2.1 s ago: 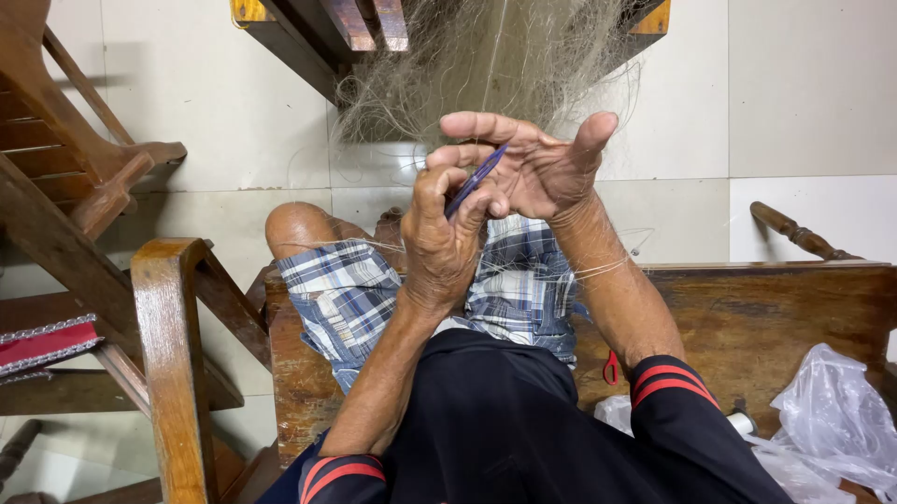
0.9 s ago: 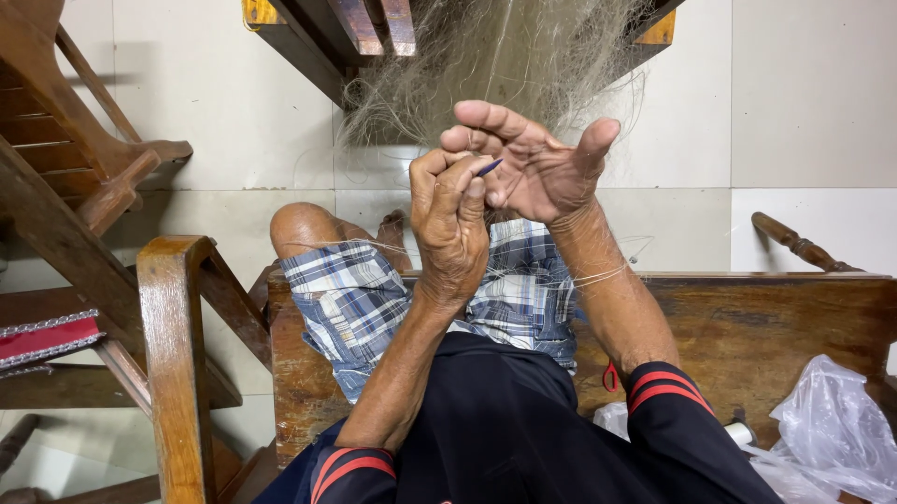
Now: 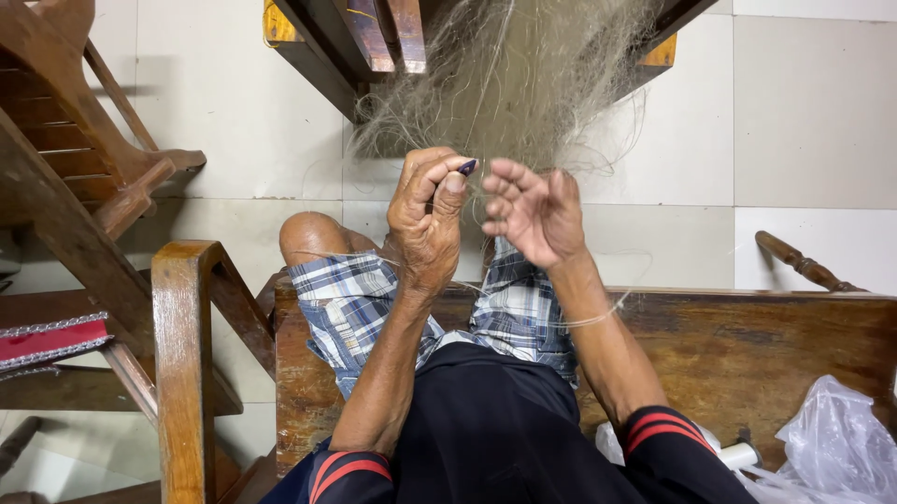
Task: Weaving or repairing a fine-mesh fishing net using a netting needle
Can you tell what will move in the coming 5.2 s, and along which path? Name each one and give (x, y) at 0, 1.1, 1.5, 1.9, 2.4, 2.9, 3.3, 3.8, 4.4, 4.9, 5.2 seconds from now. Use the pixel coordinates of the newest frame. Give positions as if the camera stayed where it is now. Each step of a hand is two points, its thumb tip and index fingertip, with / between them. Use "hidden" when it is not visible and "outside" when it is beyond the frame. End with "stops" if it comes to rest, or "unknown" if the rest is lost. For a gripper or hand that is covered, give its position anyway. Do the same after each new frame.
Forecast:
purple netting needle: (462, 171) (437, 152) (399, 124) (377, 102) (379, 117) (393, 138) (397, 135) (402, 153) (510, 153) (615, 215) (539, 221)
fine-mesh fishing net: (519, 77) (528, 94) (508, 107) (518, 98) (512, 96) (506, 71) (498, 46) (488, 38) (505, 42) (503, 61) (510, 68)
left hand: (454, 172)/(470, 161) (426, 154)/(450, 145) (384, 131)/(414, 118) (367, 110)/(394, 99) (366, 122)/(394, 116) (381, 140)/(403, 136) (385, 134)/(408, 131) (397, 147)/(415, 137) (412, 150)/(413, 124) (419, 152)/(425, 128) (432, 159)/(436, 138)
right hand: (558, 172)/(493, 163) (417, 276)/(419, 267) (420, 191)/(416, 167) (395, 178)/(385, 176) (361, 243)/(353, 238) (350, 309)/(351, 311) (375, 297)/(366, 305) (472, 171)/(472, 138) (561, 176)/(566, 158) (620, 202)/(599, 186) (502, 224)/(506, 165)

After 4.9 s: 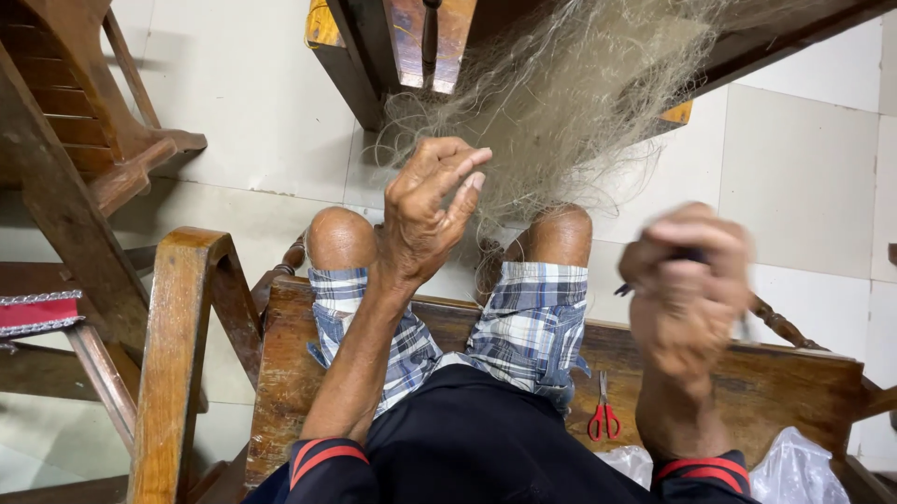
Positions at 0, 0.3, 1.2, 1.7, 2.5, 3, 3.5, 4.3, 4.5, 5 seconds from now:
purple netting needle: (676, 262) (582, 255) (602, 263) (611, 286) (604, 269) (626, 290) (565, 280) (611, 276) (622, 275) (649, 273)
fine-mesh fishing net: (575, 101) (575, 107) (560, 117) (560, 117) (536, 89) (524, 92) (537, 96) (588, 90) (599, 85) (606, 69)
left hand: (477, 174)/(488, 152) (484, 182)/(492, 163) (428, 291)/(421, 281) (432, 207)/(440, 199) (332, 189)/(409, 129) (336, 275)/(440, 159) (330, 302)/(403, 126) (328, 312)/(369, 131) (307, 295)/(373, 110) (305, 248)/(444, 122)
right hand: (683, 250)/(660, 232) (545, 254)/(555, 197) (565, 255)/(562, 215) (570, 279)/(565, 240) (567, 266)/(565, 232) (589, 284)/(589, 252) (531, 280)/(531, 224) (554, 265)/(553, 243) (581, 273)/(586, 258) (613, 274)/(622, 257)

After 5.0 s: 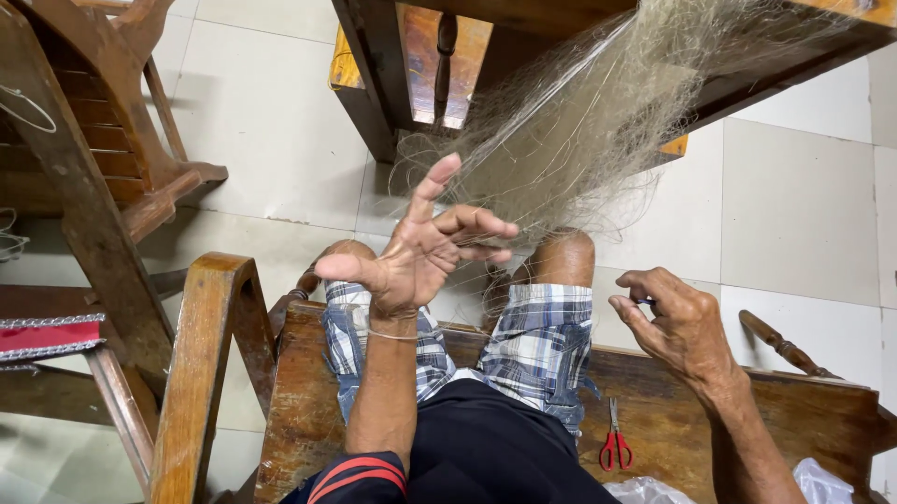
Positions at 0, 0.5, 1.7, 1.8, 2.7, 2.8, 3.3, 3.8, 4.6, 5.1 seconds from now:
purple netting needle: (649, 300) (636, 304) (638, 306) (638, 306) (811, 303) (834, 303) (820, 272) (794, 257) (796, 254) (784, 246)
fine-mesh fishing net: (596, 119) (577, 124) (540, 118) (544, 117) (583, 116) (585, 117) (568, 117) (571, 113) (593, 109) (595, 113)
left hand: (325, 275)/(454, 161) (345, 284)/(458, 158) (335, 318)/(423, 153) (344, 318)/(428, 155) (340, 310)/(451, 161) (340, 312)/(449, 162) (333, 315)/(439, 163) (331, 313)/(442, 162) (329, 318)/(423, 158) (324, 322)/(419, 158)
right hand: (614, 301)/(623, 284) (606, 304)/(604, 280) (618, 308)/(604, 272) (619, 309)/(606, 269) (829, 306)/(825, 287) (822, 306)/(820, 282) (819, 278)/(826, 274) (801, 266)/(801, 255) (799, 258)/(802, 251) (785, 252)/(789, 244)

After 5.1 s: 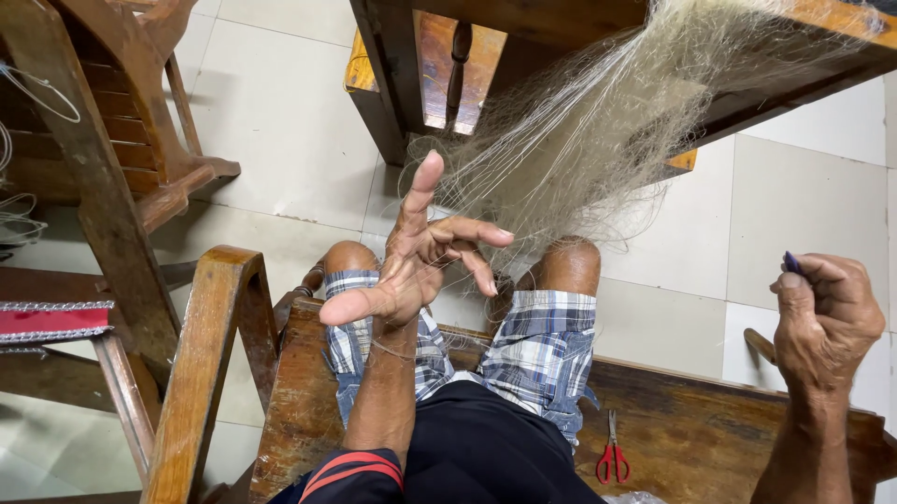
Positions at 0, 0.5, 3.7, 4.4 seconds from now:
purple netting needle: (792, 265) (797, 250) (601, 60) (573, 160)
fine-mesh fishing net: (605, 123) (610, 121) (539, 122) (572, 101)
left hand: (330, 316)/(430, 160) (332, 315)/(430, 161) (356, 296)/(484, 186) (367, 302)/(492, 188)
right hand: (792, 271)/(797, 263) (797, 253)/(802, 247) (638, 15)/(620, 55) (582, 136)/(567, 167)

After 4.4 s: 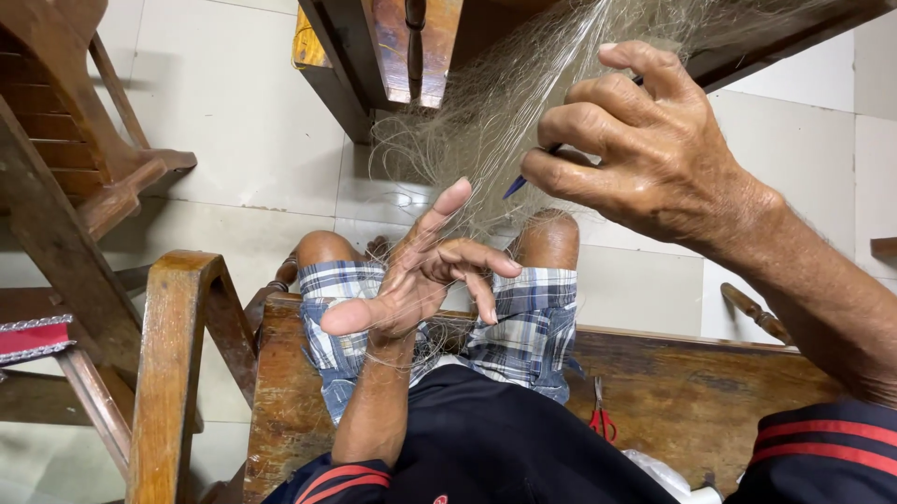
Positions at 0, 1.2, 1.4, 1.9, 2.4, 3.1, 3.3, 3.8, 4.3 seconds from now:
purple netting needle: (544, 154) (529, 165) (520, 173) (512, 184) (503, 201) (458, 233) (467, 254) (617, 315) (710, 436)
fine-mesh fishing net: (540, 84) (541, 81) (540, 78) (540, 82) (546, 87) (575, 94) (573, 94) (580, 104) (577, 115)
left hand: (330, 326)/(459, 184) (313, 320)/(448, 182) (313, 324)/(445, 182) (314, 325)/(445, 186) (315, 327)/(444, 188) (325, 325)/(454, 178) (327, 320)/(453, 179) (337, 349)/(447, 175) (341, 337)/(448, 177)
right hand: (552, 128)/(537, 162) (532, 152)/(516, 174) (530, 163)/(507, 181) (522, 170)/(506, 181) (518, 185)/(497, 196) (461, 241)/(431, 213) (455, 252)/(445, 227) (586, 336)/(555, 269) (755, 495)/(733, 446)

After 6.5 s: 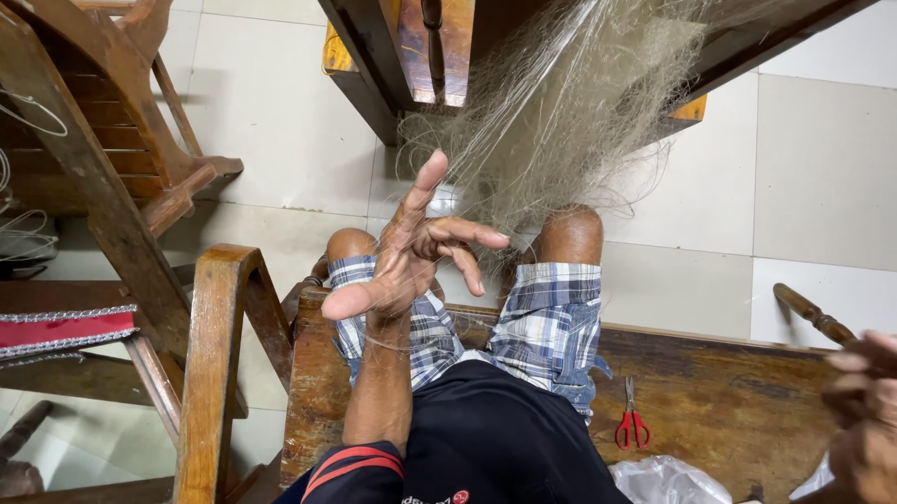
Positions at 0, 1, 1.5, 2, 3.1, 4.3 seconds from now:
purple netting needle: hidden (860, 87) (642, 124) (518, 176) (441, 231) (576, 482)
fine-mesh fishing net: (568, 109) (573, 97) (585, 82) (568, 65) (564, 63) (565, 107)
left hand: (334, 310)/(433, 158) (325, 328)/(422, 163) (325, 337)/(420, 163) (334, 337)/(435, 169) (324, 322)/(431, 158) (351, 332)/(447, 176)
right hand: (883, 367)/(831, 351) (837, 97)/(825, 70) (663, 104)/(650, 116) (527, 154)/(531, 164) (463, 231)/(435, 205) (564, 467)/(558, 454)

